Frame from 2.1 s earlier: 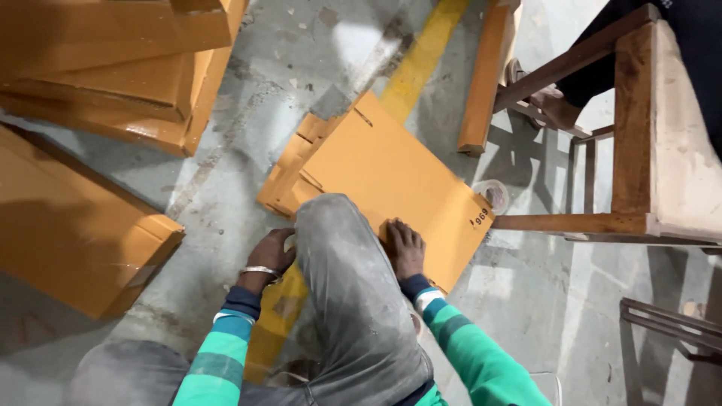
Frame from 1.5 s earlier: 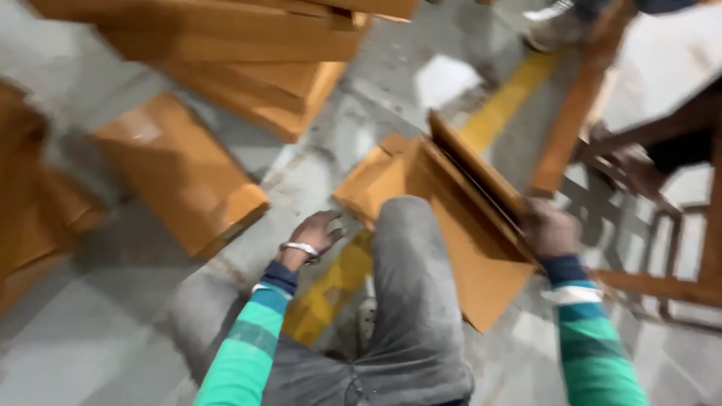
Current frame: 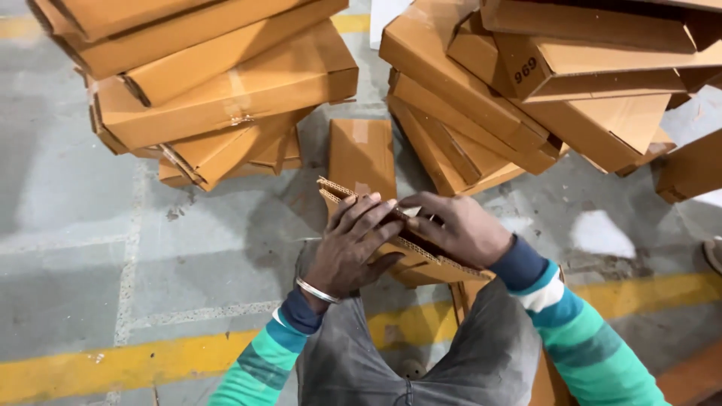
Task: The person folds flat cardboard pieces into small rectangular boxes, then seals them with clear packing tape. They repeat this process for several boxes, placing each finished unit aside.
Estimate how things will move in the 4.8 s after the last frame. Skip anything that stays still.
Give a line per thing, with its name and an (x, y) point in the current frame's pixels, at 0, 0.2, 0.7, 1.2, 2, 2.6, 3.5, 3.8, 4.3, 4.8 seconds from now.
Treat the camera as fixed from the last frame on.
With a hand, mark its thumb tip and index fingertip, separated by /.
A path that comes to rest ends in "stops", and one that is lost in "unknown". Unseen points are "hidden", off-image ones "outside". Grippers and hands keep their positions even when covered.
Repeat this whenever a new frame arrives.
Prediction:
brown cardboard box: (408, 246) (397, 238) (399, 238) (391, 230) (404, 235) (406, 234) (401, 234) (405, 233) (408, 234) (405, 241)
left hand: (400, 255)/(401, 222) (399, 248)/(392, 224) (404, 236)/(381, 211) (368, 204)/(319, 167) (373, 246)/(370, 228) (378, 248)/(371, 235) (377, 251)/(368, 236) (384, 249)/(374, 239) (380, 251)/(372, 247) (373, 226)/(349, 195)
right hand: (412, 222)/(402, 203) (414, 221)/(402, 201) (412, 228)/(411, 218) (406, 220)/(412, 220) (391, 197)/(396, 194) (476, 240)/(461, 203) (421, 233)/(436, 204) (434, 242)/(442, 200) (492, 266)/(477, 200) (439, 232)/(449, 206)

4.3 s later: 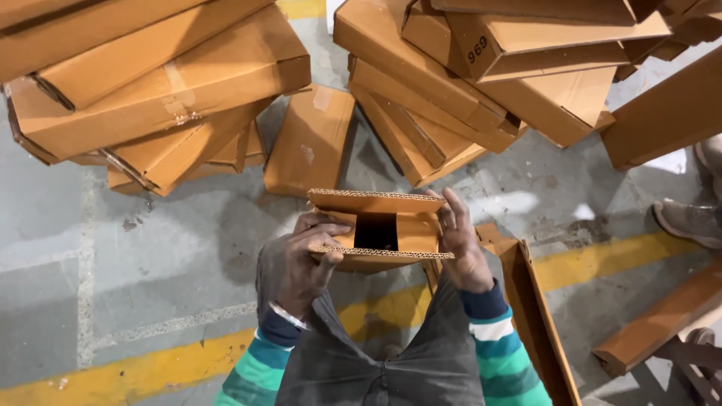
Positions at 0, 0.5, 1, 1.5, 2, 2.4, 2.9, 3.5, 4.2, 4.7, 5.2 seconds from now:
brown cardboard box: (377, 231) (376, 236) (375, 229) (372, 226) (367, 225) (370, 222) (368, 222) (378, 220) (383, 229) (385, 235) (395, 217)
left hand: (346, 255)/(340, 249) (338, 226)/(309, 196) (335, 216)/(321, 201) (334, 219)/(320, 200) (411, 271)/(405, 230) (422, 261)/(415, 218) (423, 250)/(415, 215) (413, 213)/(406, 163) (383, 256)/(379, 221) (391, 264)/(380, 204) (380, 253)/(373, 197)
right hand: (463, 260)/(445, 190) (410, 225)/(418, 196) (425, 248)/(424, 207) (419, 236)/(423, 207) (422, 235)/(426, 207) (465, 192)/(405, 204) (451, 181)/(403, 209) (413, 222)/(424, 199) (410, 262)/(416, 189) (410, 254)/(390, 202) (520, 281)/(528, 271)

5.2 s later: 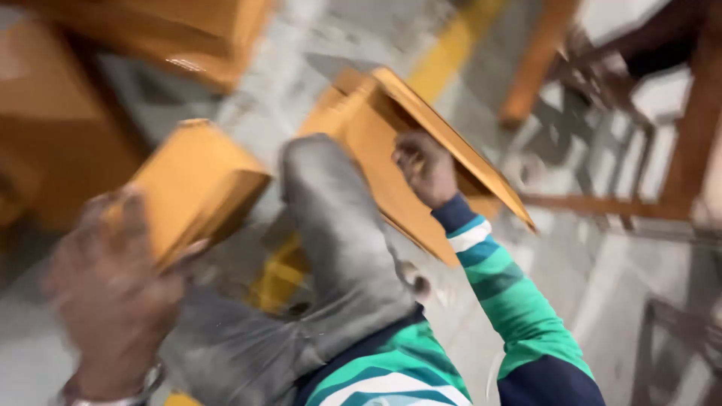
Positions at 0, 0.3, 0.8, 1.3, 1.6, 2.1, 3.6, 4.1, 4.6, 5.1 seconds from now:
brown cardboard box: (190, 194) (190, 208) (221, 199) (212, 228) (177, 273) (212, 237) (191, 251) (163, 276) (179, 262) (220, 215)
roll of clear packing tape: (408, 276) (414, 276) (418, 200) (44, 208) (54, 234) (71, 175) (120, 255) (118, 267) (110, 263) (63, 282)
left hand: (205, 243)/(129, 193) (198, 254)/(147, 215) (248, 243)/(174, 199) (237, 266)/(168, 217) (38, 231)/(67, 178) (259, 265)/(209, 205) (123, 200)/(139, 197) (97, 250)/(158, 226) (122, 211)/(140, 210) (157, 199)/(175, 198)
right hand: (394, 158)/(397, 143) (408, 299)/(417, 286) (405, 226)/(405, 210) (158, 211)/(139, 182) (181, 228)/(170, 205) (168, 190)/(149, 163) (236, 193)/(205, 174) (259, 181)/(230, 156) (242, 190)/(217, 162) (196, 199)/(180, 164)

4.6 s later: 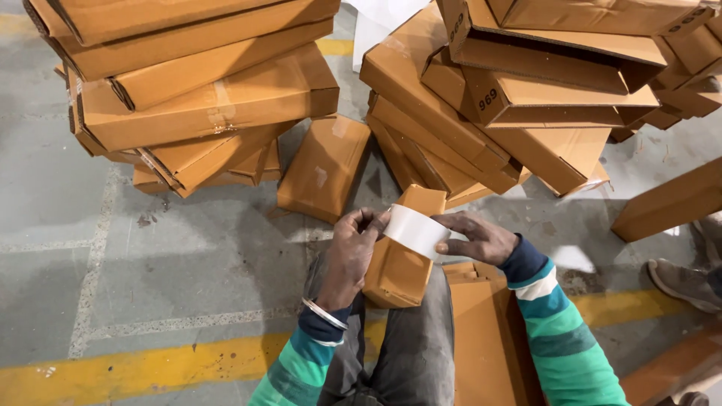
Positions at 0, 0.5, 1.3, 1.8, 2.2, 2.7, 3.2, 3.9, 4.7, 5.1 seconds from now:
brown cardboard box: (403, 257) (405, 253) (406, 253) (410, 250) (399, 243) (386, 234) (413, 231) (400, 222) (361, 214) (366, 214)
roll of clear packing tape: (414, 231) (413, 225) (438, 234) (435, 238) (422, 226) (395, 216) (436, 281) (420, 269) (401, 276) (392, 280)
left hand: (387, 213)/(387, 219) (372, 219)/(376, 226) (380, 235)/(384, 241) (383, 267)/(390, 240) unknown
right hand: (440, 248)/(429, 225) (434, 234)/(421, 212) (427, 210)/(432, 222) (431, 221)/(431, 221) (415, 208)/(415, 222) (395, 200)/(399, 182) (433, 264)/(429, 265) (411, 255)/(405, 243) (379, 268)/(382, 259) (390, 263)/(389, 257)

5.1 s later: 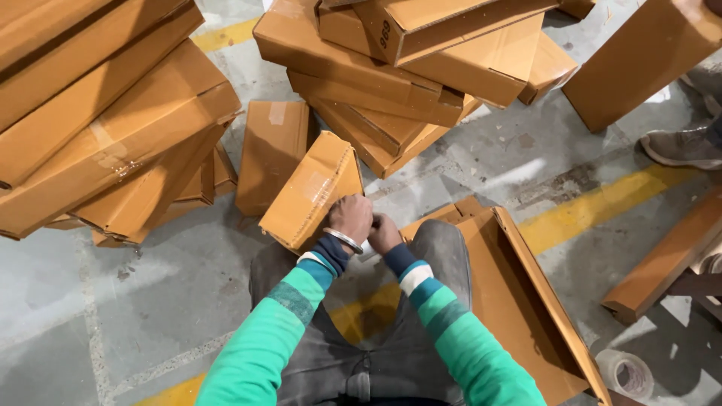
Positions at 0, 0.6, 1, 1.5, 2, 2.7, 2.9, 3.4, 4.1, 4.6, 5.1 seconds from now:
brown cardboard box: (312, 192) (305, 212) (303, 204) (338, 192) (307, 189) (328, 176) (345, 237) (354, 231) (369, 234) (366, 239) (360, 237)
roll of clear packing tape: (368, 245) (321, 152) (328, 147) (358, 211) (402, 215) (429, 114) (360, 191) (455, 179) (422, 199) (409, 196) (416, 200)
left hand: (367, 207)/(361, 212) (378, 222)/(378, 204) (351, 230)/(345, 223) (347, 185)/(310, 168) (266, 198)/(241, 164) (216, 227)/(192, 204) (266, 222)/(266, 193) (304, 225)/(284, 201) (317, 237)/(312, 219) (343, 268)/(349, 253) (345, 261)/(346, 258)
right hand: (361, 230)/(359, 224) (297, 179)/(293, 176) (306, 176)/(300, 168) (360, 209)/(361, 206) (395, 198)/(410, 202) (414, 152)/(423, 119) (357, 228)/(341, 213) (416, 205)/(436, 177) (392, 221)/(422, 189) (387, 216)/(410, 182) (420, 229)/(417, 183)

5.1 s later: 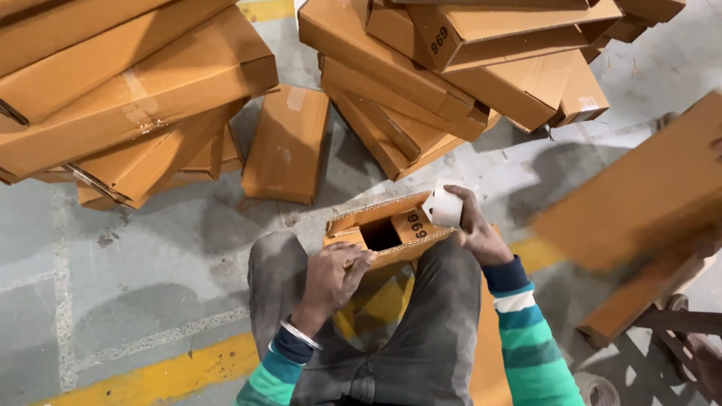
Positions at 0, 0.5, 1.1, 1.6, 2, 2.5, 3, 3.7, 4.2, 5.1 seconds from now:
brown cardboard box: (386, 233) (385, 239) (379, 252) (382, 246) (372, 245) (366, 224) (367, 223) (367, 234) (367, 249) (375, 262)
roll of clear packing tape: (444, 206) (442, 205) (426, 210) (428, 211) (419, 209) (411, 192) (418, 165) (422, 176) (360, 168) (400, 243)
left hand: (374, 254)/(370, 252) (371, 252)/(363, 266) (367, 265)/(356, 252) (385, 276)/(365, 251) (353, 228)/(345, 226) (362, 252)/(352, 218) (362, 256)/(358, 219) (380, 261)/(365, 217) (387, 271)/(374, 235) (349, 188)/(349, 199)
right hand: (447, 235)/(444, 190) (431, 233)/(436, 194) (406, 226)/(418, 201) (407, 231)/(417, 202) (398, 222)/(417, 192) (397, 202)/(407, 184) (386, 184)/(407, 160) (389, 193)/(403, 174) (352, 190)/(363, 163) (398, 256)/(397, 208)

